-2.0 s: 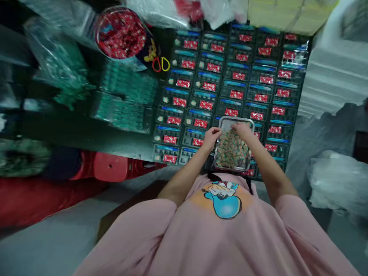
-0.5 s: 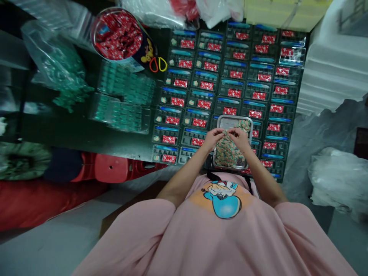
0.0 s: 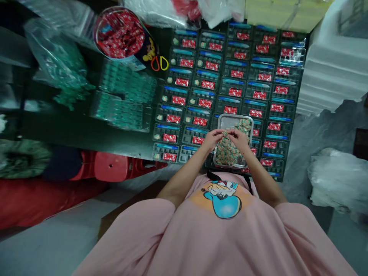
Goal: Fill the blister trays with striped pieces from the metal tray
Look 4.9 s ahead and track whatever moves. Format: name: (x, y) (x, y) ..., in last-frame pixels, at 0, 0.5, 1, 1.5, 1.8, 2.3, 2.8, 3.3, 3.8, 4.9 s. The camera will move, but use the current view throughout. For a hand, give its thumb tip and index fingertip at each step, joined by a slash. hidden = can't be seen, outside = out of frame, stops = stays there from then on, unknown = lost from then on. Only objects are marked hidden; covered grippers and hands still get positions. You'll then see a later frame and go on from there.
small striped piece: (225, 133) (220, 138) (184, 133) (187, 140) stops
left hand: (224, 135)/(224, 132) (218, 140)/(217, 136) (184, 133)/(181, 133) (188, 141)/(187, 140) (188, 141)/(190, 141) (186, 140)/(188, 139) (187, 139)/(190, 139) (225, 130)/(227, 129) (228, 129)/(231, 130) (229, 134)/(227, 131)
right hand: (228, 135)/(226, 134) (225, 140)/(223, 139) (229, 138)/(229, 139) (230, 140)/(230, 140) (231, 140)/(230, 140) (236, 139)/(235, 138) (236, 138)/(234, 137) (235, 136)/(233, 135) (234, 128)/(232, 128) (229, 132)/(231, 134)

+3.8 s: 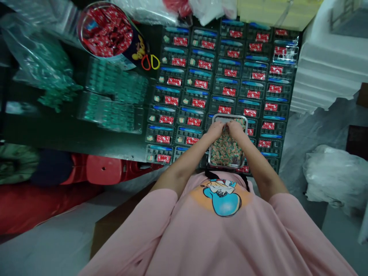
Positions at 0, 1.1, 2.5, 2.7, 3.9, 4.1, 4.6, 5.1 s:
small striped piece: hidden (223, 133) (209, 154) (212, 149) (204, 156) (179, 164) stops
left hand: (222, 129)/(225, 130) (223, 134)/(221, 132) (209, 154)/(207, 150) (213, 151)/(211, 147) (205, 156)/(200, 154) (181, 163)/(177, 162) (180, 162)/(178, 159) (179, 160)/(180, 161)
right hand: (228, 129)/(226, 128) (223, 133)/(225, 134) (230, 133)/(229, 131) (225, 137)/(225, 137) (219, 152)/(217, 150) (217, 151)/(216, 149) (219, 150)/(218, 148) (219, 150)/(220, 147)

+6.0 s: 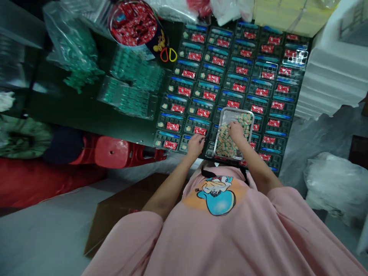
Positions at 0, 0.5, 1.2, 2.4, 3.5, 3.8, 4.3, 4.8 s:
left hand: (203, 140)/(207, 139) (225, 128)/(226, 127) (225, 129)/(229, 128) (228, 126)/(227, 124) (225, 131)/(224, 127) (228, 135)/(226, 129) (226, 136)/(223, 131) (226, 137)/(225, 133)
right hand: (228, 128)/(228, 126) (234, 127)/(231, 123) (231, 125)/(227, 124) (232, 122)/(234, 123) (227, 132)/(228, 131) stops

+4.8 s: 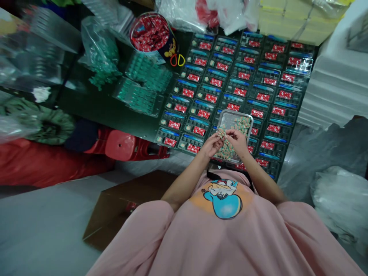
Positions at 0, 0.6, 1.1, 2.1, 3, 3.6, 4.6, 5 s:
small striped piece: (223, 133) (217, 139) (213, 142) (221, 151) (278, 166) (276, 162) stops
left hand: (221, 138)/(221, 133) (216, 143)/(218, 134) (211, 146)/(212, 139) (221, 154)/(221, 149) (275, 167)/(275, 165) (275, 162)/(275, 162) (271, 161)/(272, 163) (270, 162)/(271, 163)
right hand: (226, 136)/(225, 133) (220, 142)/(218, 140) (225, 140)/(226, 138) (221, 151)/(223, 150) (281, 168)/(280, 165) (277, 165)/(275, 162) stops

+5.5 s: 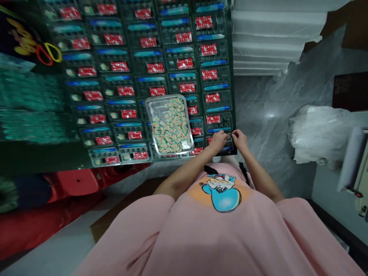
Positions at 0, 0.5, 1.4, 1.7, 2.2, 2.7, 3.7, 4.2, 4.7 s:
small striped piece: hidden hidden hidden hidden hidden (151, 130) (157, 127) stops
left hand: (228, 137)/(228, 139) (228, 137)/(228, 139) (157, 127)/(160, 123) (155, 127)/(159, 127) (152, 129)/(155, 127) (152, 132)/(151, 133) (155, 129)/(157, 126) (156, 128)/(158, 124) (159, 129)/(159, 125)
right hand: (232, 135)/(232, 135) (231, 137)/(231, 135) (173, 126)/(170, 125) (159, 120)/(159, 121) (163, 122)/(163, 122) (167, 128)/(166, 127) (154, 128)/(161, 124) (153, 126)/(159, 125) (154, 127)/(161, 127)

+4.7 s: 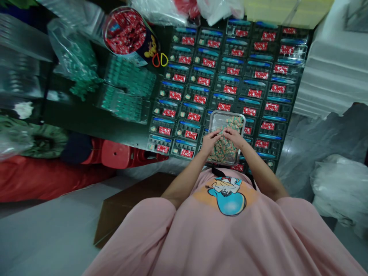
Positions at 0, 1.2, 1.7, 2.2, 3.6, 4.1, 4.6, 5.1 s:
small striped piece: (222, 132) (213, 135) (213, 134) (211, 134) (216, 136) (221, 136) (235, 139) (277, 143)
left hand: (222, 136)/(220, 132) (212, 135)/(211, 133) (212, 136)/(211, 133) (210, 136)/(208, 133) (216, 137)/(214, 134) (222, 137)/(220, 136) (234, 140)/(231, 139) (249, 145)/(247, 143)
right hand: (222, 134)/(223, 135) (223, 126)/(222, 126) (215, 132)/(215, 133) (219, 129)/(218, 129) (219, 136)/(217, 135) (225, 135)/(222, 135) (235, 140)/(233, 138) (278, 143)/(277, 143)

